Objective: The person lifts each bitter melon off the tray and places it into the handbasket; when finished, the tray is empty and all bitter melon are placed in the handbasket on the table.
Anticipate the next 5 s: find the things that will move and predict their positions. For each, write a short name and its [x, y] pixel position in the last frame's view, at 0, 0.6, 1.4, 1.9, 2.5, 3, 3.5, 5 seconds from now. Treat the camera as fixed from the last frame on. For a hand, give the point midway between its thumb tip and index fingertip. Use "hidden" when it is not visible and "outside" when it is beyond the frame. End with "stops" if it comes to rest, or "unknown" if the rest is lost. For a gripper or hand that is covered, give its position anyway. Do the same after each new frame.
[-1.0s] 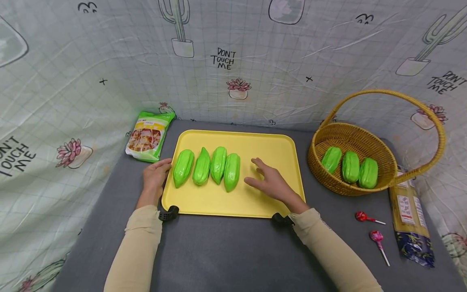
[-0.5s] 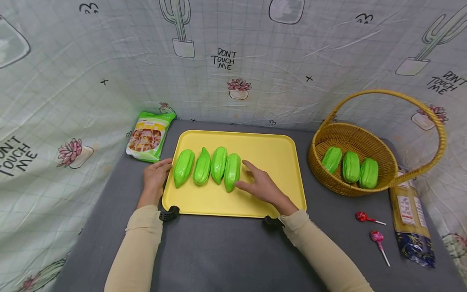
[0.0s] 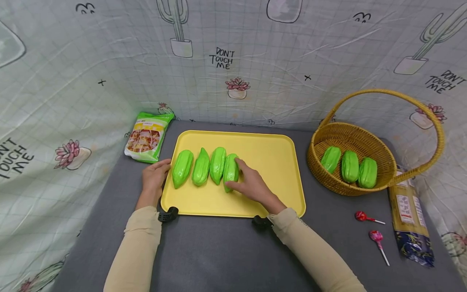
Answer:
green bitter melon: [231, 172] [231, 171] [232, 172] [235, 169] [246, 161] [264, 152] [286, 148] [339, 145]
right hand: [228, 170] [225, 169] [229, 170] [232, 168] [244, 161] [264, 151] [286, 146] [342, 141]

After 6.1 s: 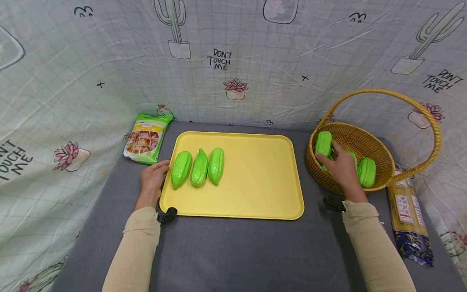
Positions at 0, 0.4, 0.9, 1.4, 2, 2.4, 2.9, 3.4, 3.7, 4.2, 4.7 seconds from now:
right hand: [324, 146] [322, 147] [323, 147] [328, 147] [319, 142] [310, 142] [298, 144] [287, 148] [276, 152] [259, 158] [248, 162]

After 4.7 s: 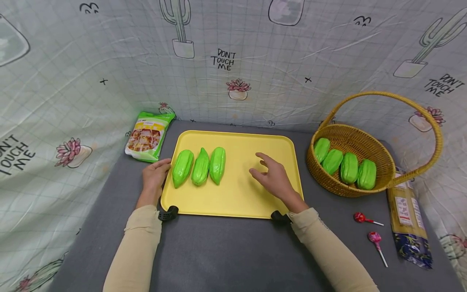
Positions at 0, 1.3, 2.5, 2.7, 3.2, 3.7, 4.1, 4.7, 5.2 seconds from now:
right hand: [250, 162] [235, 166] [218, 166] [216, 165] [213, 162] [211, 164] [214, 164] [219, 165] [222, 165]

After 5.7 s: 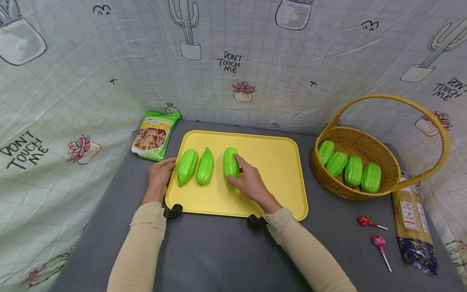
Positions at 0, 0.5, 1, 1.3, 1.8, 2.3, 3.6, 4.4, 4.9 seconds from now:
green bitter melon: [231, 164] [237, 161] [241, 159] [247, 157] [253, 155] [261, 152] [300, 149] [321, 149] [335, 149]
right hand: [229, 165] [235, 162] [239, 160] [244, 159] [251, 157] [260, 154] [300, 149] [321, 150] [336, 150]

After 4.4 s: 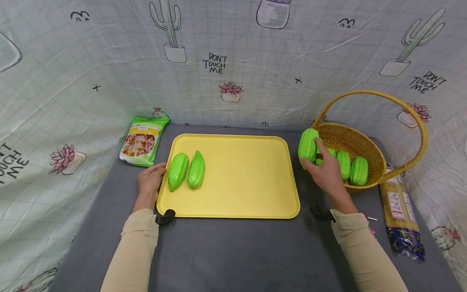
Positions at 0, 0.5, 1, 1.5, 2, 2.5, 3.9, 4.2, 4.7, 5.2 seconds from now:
green bitter melon: [308, 146] [322, 145] [344, 153] [356, 158] [355, 162] stops
right hand: [309, 147] [323, 146] [345, 151] [356, 155] [356, 159] [356, 159] [352, 158] [342, 153] [311, 148] [270, 151]

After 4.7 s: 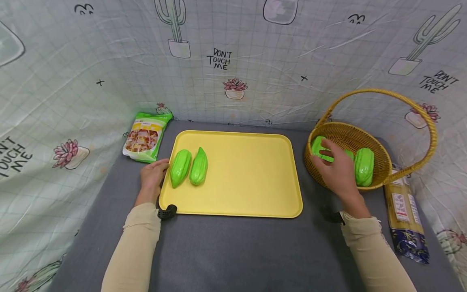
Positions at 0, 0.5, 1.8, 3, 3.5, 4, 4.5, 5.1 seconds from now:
right hand: [316, 147] [274, 149] [227, 161] [202, 163] [196, 160] [192, 162] [190, 165] [191, 170]

